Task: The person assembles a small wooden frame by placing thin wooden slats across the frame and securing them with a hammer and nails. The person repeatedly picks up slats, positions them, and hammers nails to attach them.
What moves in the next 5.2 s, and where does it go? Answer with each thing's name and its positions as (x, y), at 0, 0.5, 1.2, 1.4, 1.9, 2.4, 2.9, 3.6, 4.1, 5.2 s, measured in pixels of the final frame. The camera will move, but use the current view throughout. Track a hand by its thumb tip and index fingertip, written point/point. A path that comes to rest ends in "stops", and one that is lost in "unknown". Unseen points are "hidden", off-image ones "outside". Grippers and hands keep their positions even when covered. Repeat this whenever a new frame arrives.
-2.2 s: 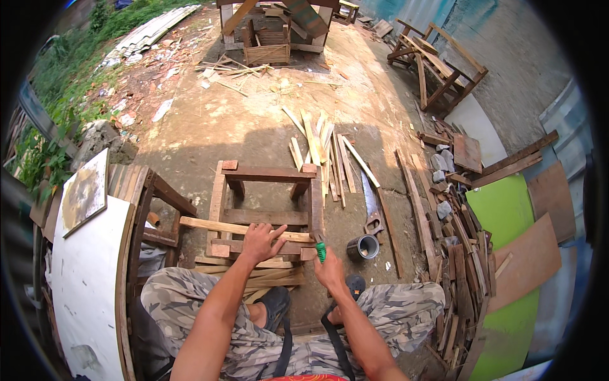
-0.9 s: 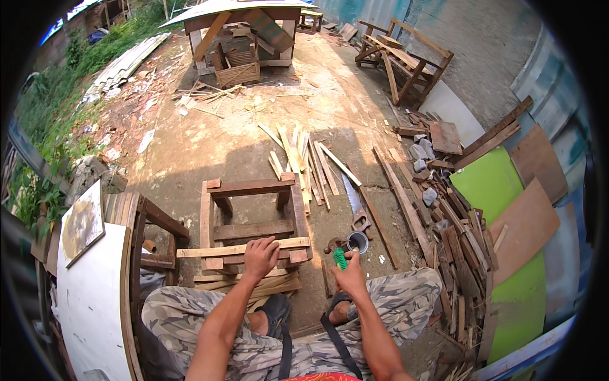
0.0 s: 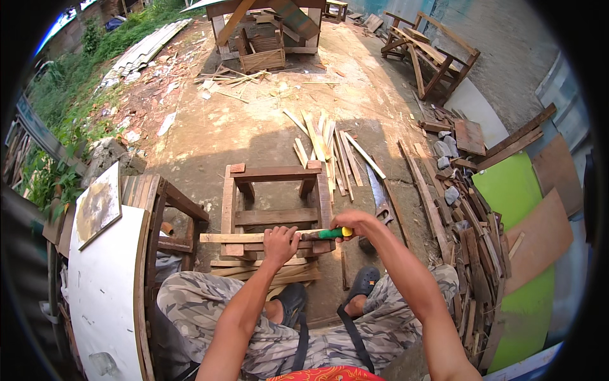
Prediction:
claw hammer with green and yellow handle: (326, 234) (321, 226) (318, 225) (313, 225) (302, 219) (306, 224) (318, 218) (325, 211) (327, 209) (323, 216)
short dark wood piece: (344, 270) (344, 270) (344, 270) (344, 270) (343, 269) (342, 269) (351, 250) (313, 247) (312, 246) (308, 285)
left hand: (297, 235)/(295, 229) (323, 234)/(321, 222) (326, 231)/(320, 224) (324, 230)/(318, 224) (316, 224)/(309, 220) (318, 232)/(310, 227) (321, 228)/(313, 220) (326, 222)/(319, 212) (327, 223)/(322, 213) (322, 227)/(317, 219)
right hand: (330, 227)/(333, 230) (318, 213)/(319, 223) (330, 178)/(320, 171) (321, 182)/(315, 171) (312, 181)/(302, 171) (342, 277)/(348, 274) (351, 252)/(348, 254) (318, 251)/(323, 257) (316, 245)/(315, 258) (358, 179)/(343, 172)

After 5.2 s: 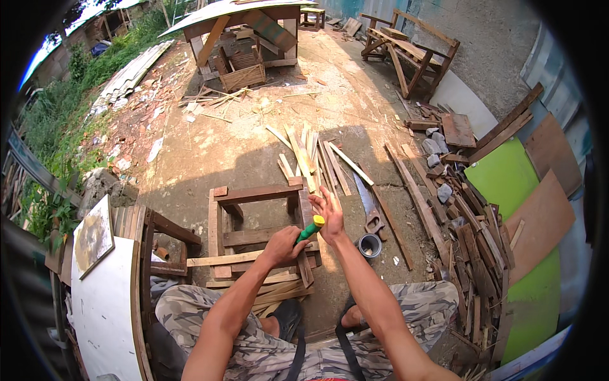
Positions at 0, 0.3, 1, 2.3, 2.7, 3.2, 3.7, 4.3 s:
claw hammer with green and yellow handle: (307, 232) (291, 240) (278, 230) (325, 249) (341, 269) (354, 252) (360, 252) (358, 260)
long pale wooden slat: (250, 256) (250, 256) (253, 256) (248, 260) (254, 255) (246, 205) (258, 249) (257, 256)
short dark wood piece: (304, 268) (304, 268) (304, 268) (304, 268) (304, 268) (304, 268) (304, 268) (303, 299)
left hand: (307, 243)/(301, 236) (301, 245)/(298, 239) (285, 237)/(281, 241) (321, 258)/(311, 254) (298, 257)/(292, 241) (256, 197)/(247, 198) (228, 246)/(232, 254) (290, 292)/(280, 290)
right hand: (339, 192)/(325, 186) (311, 192)/(300, 180) (316, 237)/(316, 235) (337, 244)/(326, 255) (335, 267)/(341, 265) (356, 246)/(359, 249) (361, 245)/(363, 248) (358, 256)/(362, 259)

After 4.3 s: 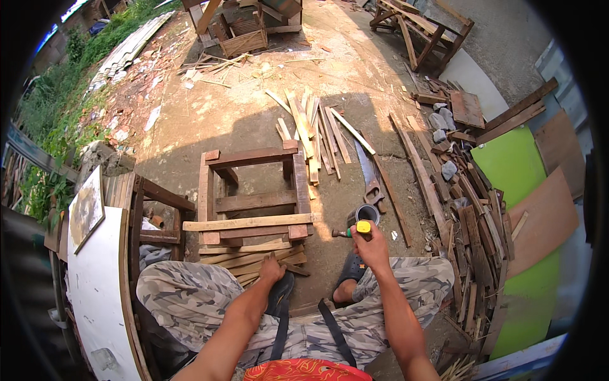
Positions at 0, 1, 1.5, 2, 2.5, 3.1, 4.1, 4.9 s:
claw hammer with green and yellow handle: (353, 231) (379, 226) (322, 212) (326, 207) (334, 211) (316, 210) (315, 206) (280, 202)
short dark wood piece: (294, 270) (296, 217) (297, 231) (309, 224) (309, 225) (309, 232) stops
left hand: (283, 262)/(273, 259) (292, 233)/(293, 241) (311, 236)/(306, 240) (316, 239)/(306, 242) (316, 239)/(304, 244) (307, 229)/(292, 226) (313, 217)/(308, 207) (293, 209)/(285, 215)
right hand: (352, 227)/(357, 230) (390, 205)/(388, 213) (333, 187)/(336, 196) (341, 190)/(341, 199) (349, 195)/(347, 204) (329, 188)/(328, 195) (381, 155)/(366, 145) (305, 222)/(309, 216)

